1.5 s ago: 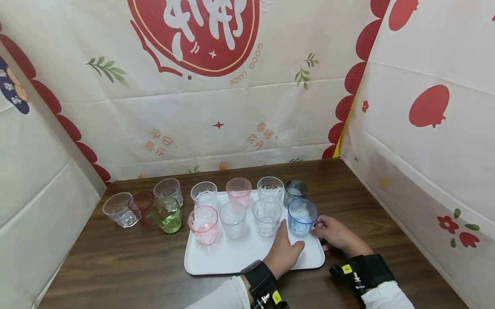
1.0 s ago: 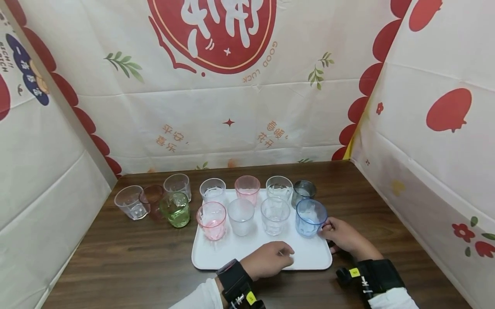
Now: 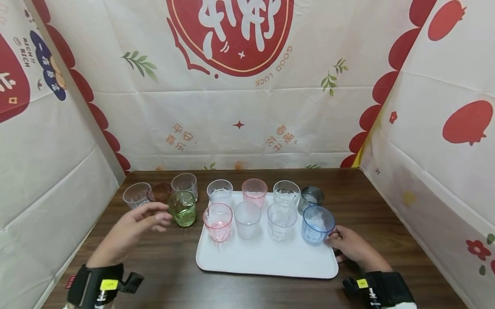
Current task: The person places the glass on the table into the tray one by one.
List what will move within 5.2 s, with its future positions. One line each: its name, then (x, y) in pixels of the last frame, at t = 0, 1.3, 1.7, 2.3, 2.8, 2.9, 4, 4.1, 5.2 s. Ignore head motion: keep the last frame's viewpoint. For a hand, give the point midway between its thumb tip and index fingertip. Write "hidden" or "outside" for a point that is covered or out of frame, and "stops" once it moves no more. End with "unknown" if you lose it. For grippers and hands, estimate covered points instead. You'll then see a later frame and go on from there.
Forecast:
clear faceted glass: (138, 195) (140, 201) (141, 201) (137, 203) (122, 216) (123, 219) (194, 248) (201, 248) (213, 246)
left hand: (174, 212) (137, 198) (146, 196) (143, 197) (128, 209) (128, 214) (204, 245) (210, 247) (222, 244)

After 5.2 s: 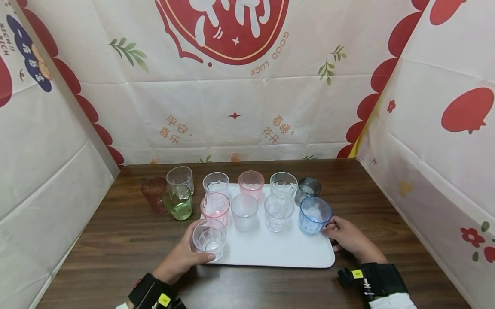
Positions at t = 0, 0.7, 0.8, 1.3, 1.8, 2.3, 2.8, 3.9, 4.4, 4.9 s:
dark purple-pink glass: (155, 194) (155, 194) (155, 194) (155, 194) (155, 194) (156, 191) (155, 191) (140, 204) (161, 201) (215, 212)
left hand: (218, 237) (181, 221) (171, 212) (145, 194) (151, 192) (162, 189) (167, 188) (153, 197) (173, 195) (226, 210)

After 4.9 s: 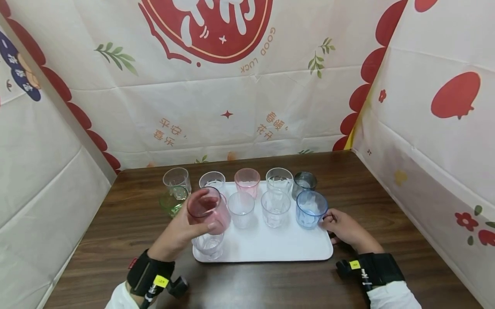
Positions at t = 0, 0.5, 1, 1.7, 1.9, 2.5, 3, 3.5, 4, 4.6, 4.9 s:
dark purple-pink glass: (209, 211) (244, 230) (246, 237) stops
left hand: (220, 208) (257, 227) (258, 233) (254, 236) (251, 240) (241, 263) (205, 245) (159, 197) (151, 192) (178, 197) (181, 197)

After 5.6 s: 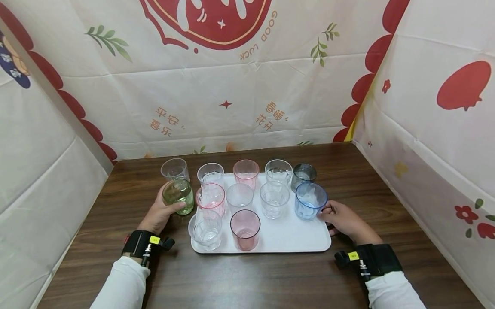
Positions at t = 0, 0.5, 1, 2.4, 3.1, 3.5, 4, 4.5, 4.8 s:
green glass: (179, 197) (175, 201) (172, 186) (243, 191) (292, 222) (289, 226) stops
left hand: (186, 192) (183, 192) (179, 180) (253, 186) (303, 219) (299, 223) (296, 226) (291, 232) (285, 245)

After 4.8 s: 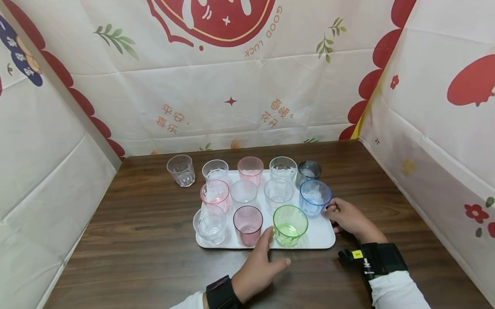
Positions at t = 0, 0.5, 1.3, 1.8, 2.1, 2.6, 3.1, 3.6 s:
left hand: (288, 242) (259, 243) (143, 166) (159, 170) (174, 167) (185, 167) (187, 166) (188, 161)

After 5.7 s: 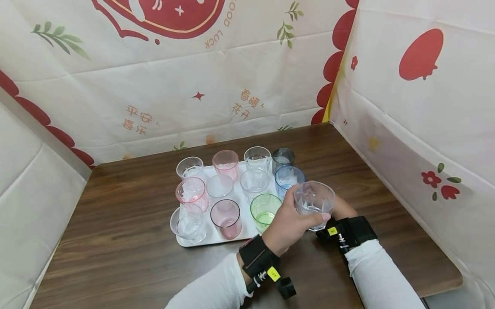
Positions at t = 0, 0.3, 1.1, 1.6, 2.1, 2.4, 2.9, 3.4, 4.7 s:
clear faceted glass: (314, 204) (312, 204) (297, 206) stops
white plastic tray: (241, 203) (241, 203) (241, 203) (241, 203) (241, 203) (241, 203) (241, 203) (241, 203) (249, 186)
left hand: (322, 198) (321, 201) (305, 202) (302, 207) (300, 224) (266, 206) (159, 166) (176, 200) (198, 195)
right hand: (311, 194) (311, 193) (308, 194) (308, 193) (307, 193) (307, 193) (306, 192) (307, 189) (311, 174)

